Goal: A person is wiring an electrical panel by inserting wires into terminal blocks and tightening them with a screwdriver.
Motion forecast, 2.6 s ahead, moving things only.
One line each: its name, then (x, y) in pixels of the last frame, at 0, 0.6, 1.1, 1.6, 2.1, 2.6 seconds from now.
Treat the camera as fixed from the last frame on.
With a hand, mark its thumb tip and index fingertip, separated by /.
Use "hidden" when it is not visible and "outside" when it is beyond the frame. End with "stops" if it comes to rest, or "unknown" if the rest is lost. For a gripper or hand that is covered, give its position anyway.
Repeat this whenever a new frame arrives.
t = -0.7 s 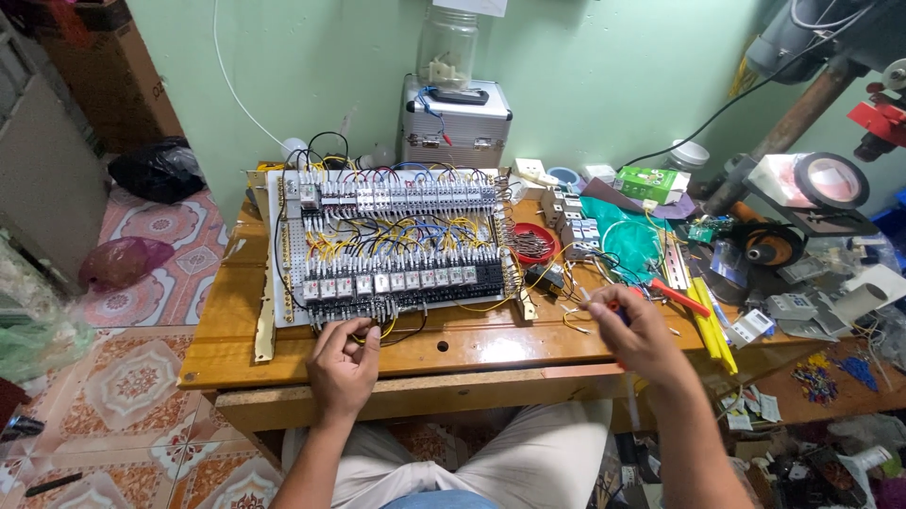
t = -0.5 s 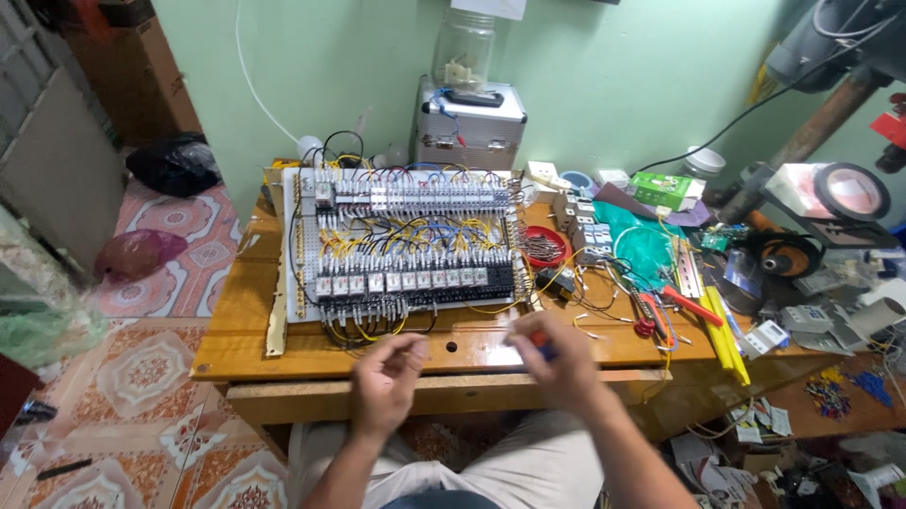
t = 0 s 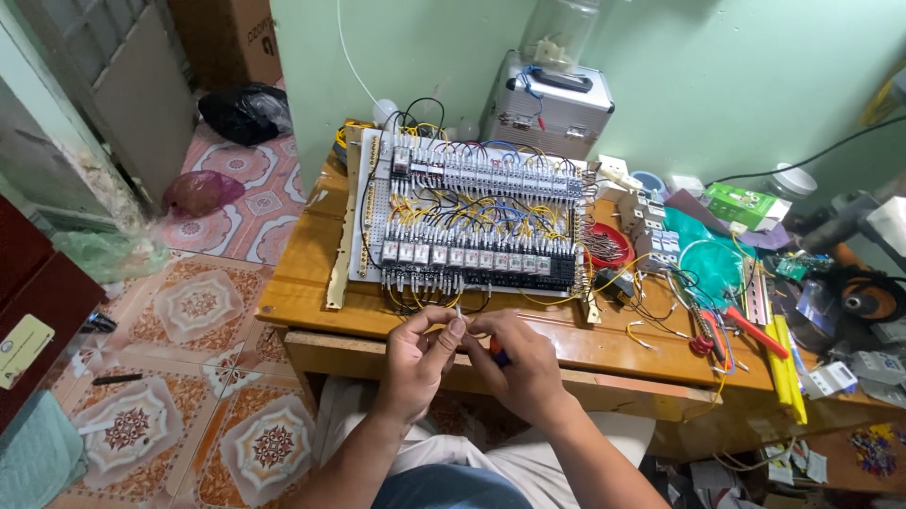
screwdriver with blue and orange handle: (500, 353) (514, 346) (483, 356) (484, 337) (515, 317) (468, 272)
thin wire with terminal end: (460, 315) (461, 330) (439, 345) (440, 329) (438, 312) (438, 308)
left hand: (462, 326)/(464, 323) (468, 337)/(468, 325) (445, 356)/(435, 339) (443, 336)/(441, 334) (424, 296)/(417, 292) (425, 302)/(423, 311)
right hand: (467, 338)/(471, 328) (474, 326)/(473, 327) (454, 350)/(450, 348) (457, 319)/(451, 322) (495, 326)/(491, 308) (460, 275)/(464, 266)

